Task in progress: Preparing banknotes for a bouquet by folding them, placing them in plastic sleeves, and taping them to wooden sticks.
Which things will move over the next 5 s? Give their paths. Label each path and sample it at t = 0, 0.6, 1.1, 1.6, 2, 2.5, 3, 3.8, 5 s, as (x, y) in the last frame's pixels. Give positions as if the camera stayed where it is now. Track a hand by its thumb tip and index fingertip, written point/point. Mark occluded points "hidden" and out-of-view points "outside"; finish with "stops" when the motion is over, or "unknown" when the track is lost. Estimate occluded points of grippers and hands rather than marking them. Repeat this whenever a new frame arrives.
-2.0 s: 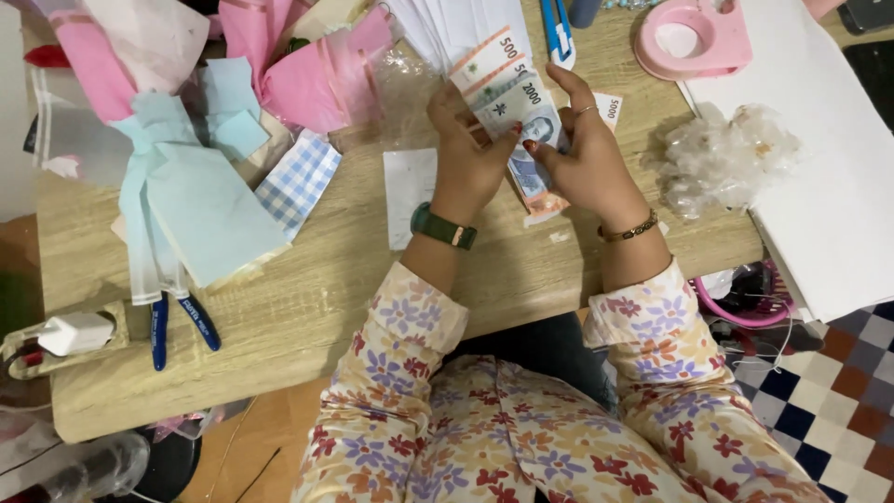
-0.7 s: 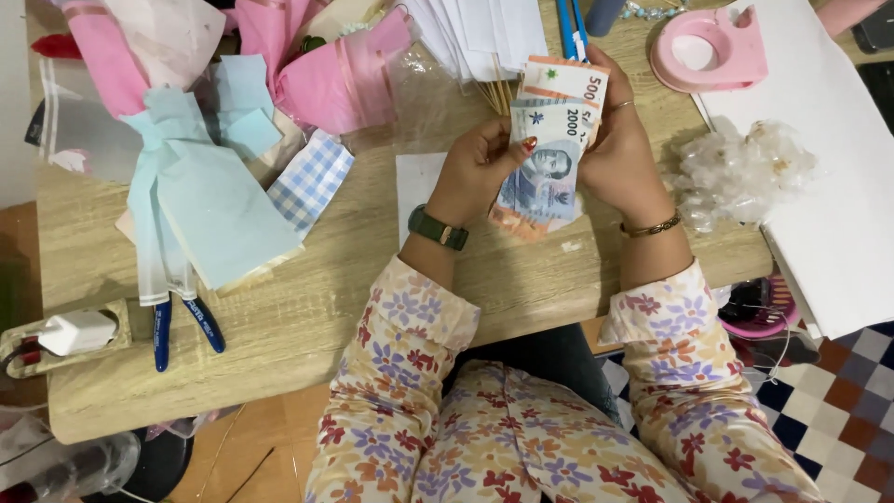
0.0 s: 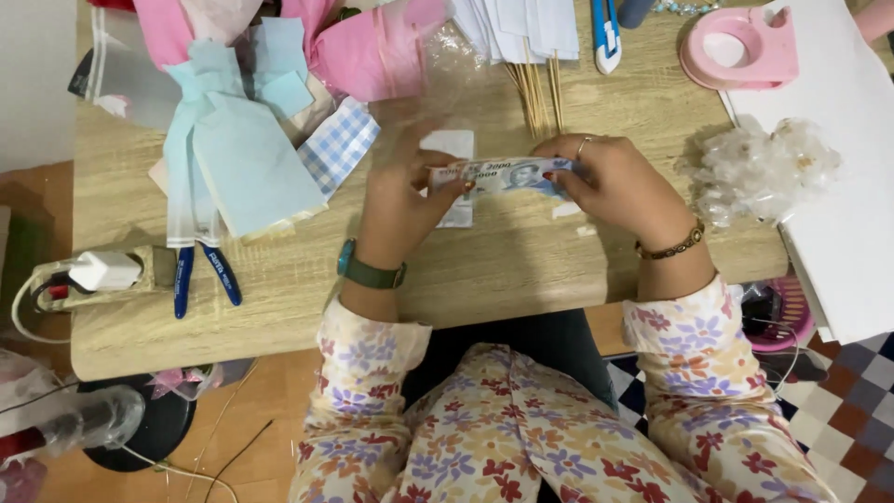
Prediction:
stack of banknotes: (506, 176) (492, 186) (542, 182) (571, 185) (556, 185) (555, 177) (550, 174) (507, 169) (580, 39)
clear plastic sleeve with white paper slip: (448, 145) (448, 145) (448, 145) (448, 145) (448, 145) (448, 145) (448, 145) (448, 145) (477, 153)
left hand: (468, 178)/(441, 116) (476, 199)/(453, 167) (507, 187)/(469, 149) (536, 194)/(517, 149) (522, 196)/(524, 167) (517, 184)/(517, 163) (510, 183)/(509, 161) (501, 127)/(489, 89) (474, 159)/(438, 128)
right hand: (558, 178)/(534, 161) (528, 190)/(533, 129) (578, 180)/(595, 114) (601, 189)/(614, 137) (583, 188)/(573, 158) (581, 177)/(577, 144) (575, 178)/(567, 154) (525, 200)/(520, 199) (579, 17)/(588, 1)

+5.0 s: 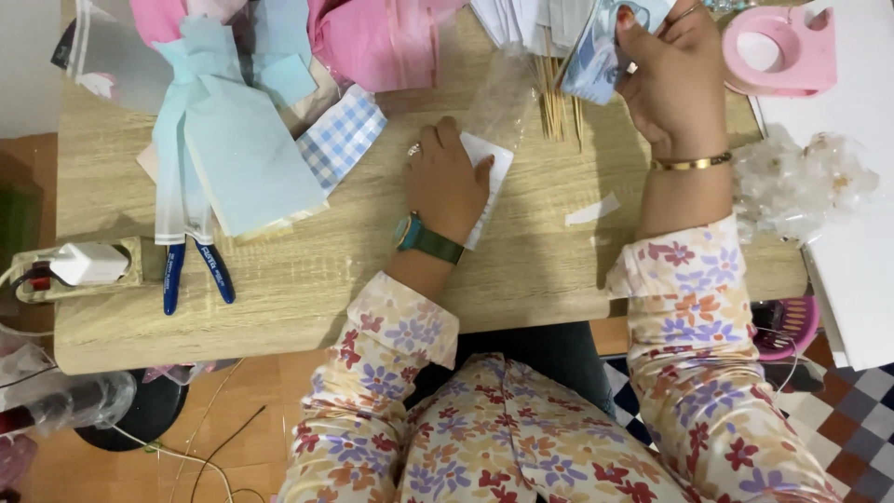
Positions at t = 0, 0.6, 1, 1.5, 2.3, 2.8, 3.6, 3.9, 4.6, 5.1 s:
stack of banknotes: (615, 39) (637, 23) (637, 15) (548, 48) (532, 86) (535, 120) (526, 161) (541, 156) (580, 171) (569, 167)
clear plastic sleeve with white paper slip: (492, 154) (497, 176) (503, 182) (496, 195) (491, 187) (481, 202) (467, 223) (478, 213) (424, 164) (426, 153)
left hand: (488, 159)/(451, 125) (494, 114)/(515, 111) (544, 131)/(501, 105) (488, 140)/(487, 144) (504, 117)/(495, 94) (501, 141)/(490, 147) (495, 164)/(491, 150) (505, 249)/(445, 161) (522, 178)/(519, 157) (525, 145)/(524, 141)
right hand: (615, 15)/outside (631, 20)/(649, 11) (625, 17)/(643, 5) (541, 60)/(539, 58) (527, 96)/(530, 73) (549, 103)/(561, 101) (554, 141)/(539, 119) (563, 139)/(550, 118) (608, 160)/(598, 132) (592, 159)/(582, 133)

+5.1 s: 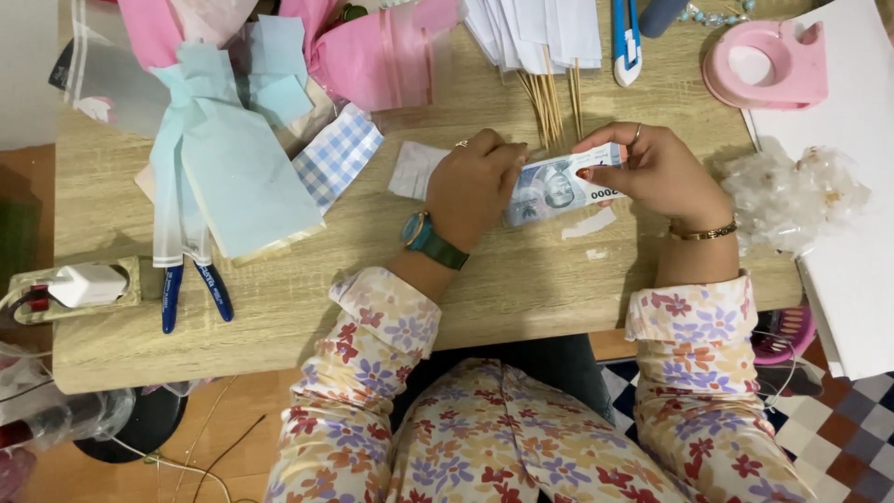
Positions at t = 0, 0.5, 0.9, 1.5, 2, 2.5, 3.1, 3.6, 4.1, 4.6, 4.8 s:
stack of banknotes: (564, 184) (558, 179) (554, 180) (552, 183) (549, 189) (553, 185) (558, 178) (551, 193) (546, 192) (546, 200) (557, 191)
clear plastic sleeve with white paper slip: (422, 172) (427, 157) (468, 174) (468, 175) (470, 181) (471, 181) (471, 178) (461, 175) stops
left hand: (520, 163)/(519, 158) (512, 161)/(518, 139) (465, 186)/(472, 164) (475, 181)/(477, 180) (473, 188)/(475, 179) (469, 177)/(484, 173) (464, 171)/(482, 164) (464, 208)/(469, 216) (474, 212)/(464, 190) (461, 200)/(458, 185) (465, 200)/(466, 194)
right hand: (586, 176)/(576, 151) (583, 174)/(577, 148) (577, 175)/(571, 151) (576, 178)/(565, 153) (575, 182)/(566, 155) (579, 179)/(569, 154) (588, 176)/(580, 152) (571, 187)/(561, 161) (581, 190)/(573, 164) (571, 194)/(561, 166) (585, 179)/(569, 148)

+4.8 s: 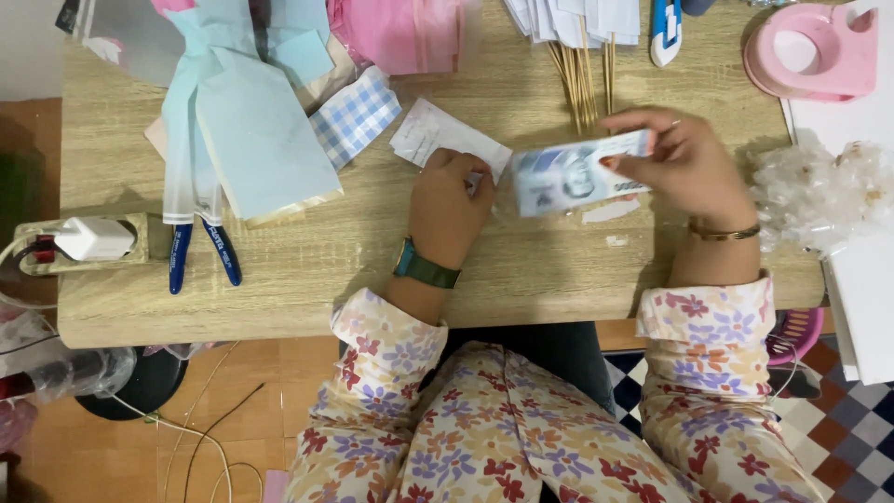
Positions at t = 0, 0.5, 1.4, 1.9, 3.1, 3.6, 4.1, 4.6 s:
stack of banknotes: (583, 173) (545, 252) (538, 248) (537, 248) (571, 244) (563, 182) (564, 174) (555, 157)
clear plastic sleeve with white paper slip: (481, 155) (479, 154) (480, 153) (482, 152) (480, 147) (481, 147) (463, 139) (451, 140)
left hand: (485, 178)/(487, 171) (484, 171)/(484, 157) (480, 162)/(481, 168) (485, 165)/(485, 164) (476, 178)/(495, 158) (488, 162)/(495, 151) (495, 169)/(502, 145) (501, 173)/(498, 139)
right hand: (613, 163)/(600, 128) (562, 171)/(531, 123) (553, 188)/(515, 139) (550, 191)/(507, 143) (591, 222)/(555, 202) (587, 174)/(578, 146) (588, 171)/(578, 140) (591, 161)/(586, 135)

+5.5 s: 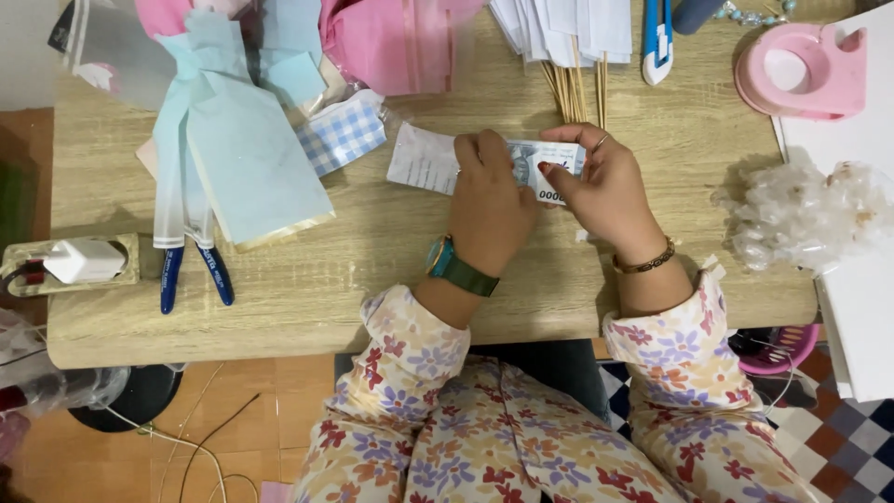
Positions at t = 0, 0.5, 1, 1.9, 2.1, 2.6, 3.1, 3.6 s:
stack of banknotes: (529, 172) (523, 166) (498, 167) (480, 173) (484, 171) (505, 182) (498, 180) (495, 184)
clear plastic sleeve with white paper slip: (447, 162) (475, 163) (485, 166) (489, 173) (495, 171) (513, 182) (506, 180) (499, 185)
left hand: (519, 188)/(504, 159) (438, 174)/(411, 147) (428, 172)/(418, 151) (459, 178)/(471, 148) (462, 181)/(481, 159) (510, 188)/(521, 160) (509, 198)/(518, 165) (506, 202)/(518, 166)
right hand: (557, 174)/(554, 144) (562, 161)/(561, 135) (548, 170)/(554, 133) (550, 159)/(558, 140) (544, 196)/(559, 181) (553, 174)/(555, 162) (524, 195)/(555, 193) (521, 188)/(526, 188)

